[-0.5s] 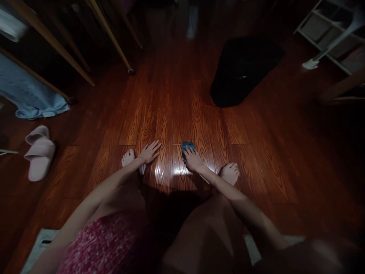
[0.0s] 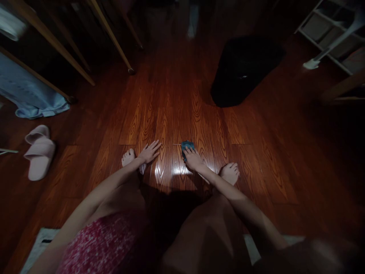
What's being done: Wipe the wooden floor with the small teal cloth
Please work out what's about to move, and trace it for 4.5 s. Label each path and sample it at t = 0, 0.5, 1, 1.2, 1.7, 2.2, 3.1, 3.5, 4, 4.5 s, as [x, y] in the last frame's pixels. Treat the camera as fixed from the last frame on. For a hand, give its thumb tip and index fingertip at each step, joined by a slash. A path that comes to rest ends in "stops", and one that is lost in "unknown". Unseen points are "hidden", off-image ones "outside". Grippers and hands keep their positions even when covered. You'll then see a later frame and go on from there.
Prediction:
right hand: [185, 158]/[182, 151] [187, 158]/[183, 148] [186, 158]/[182, 149] [184, 159]/[181, 149] [185, 159]/[180, 149] [185, 160]/[180, 150] [182, 165]/[178, 153] stops

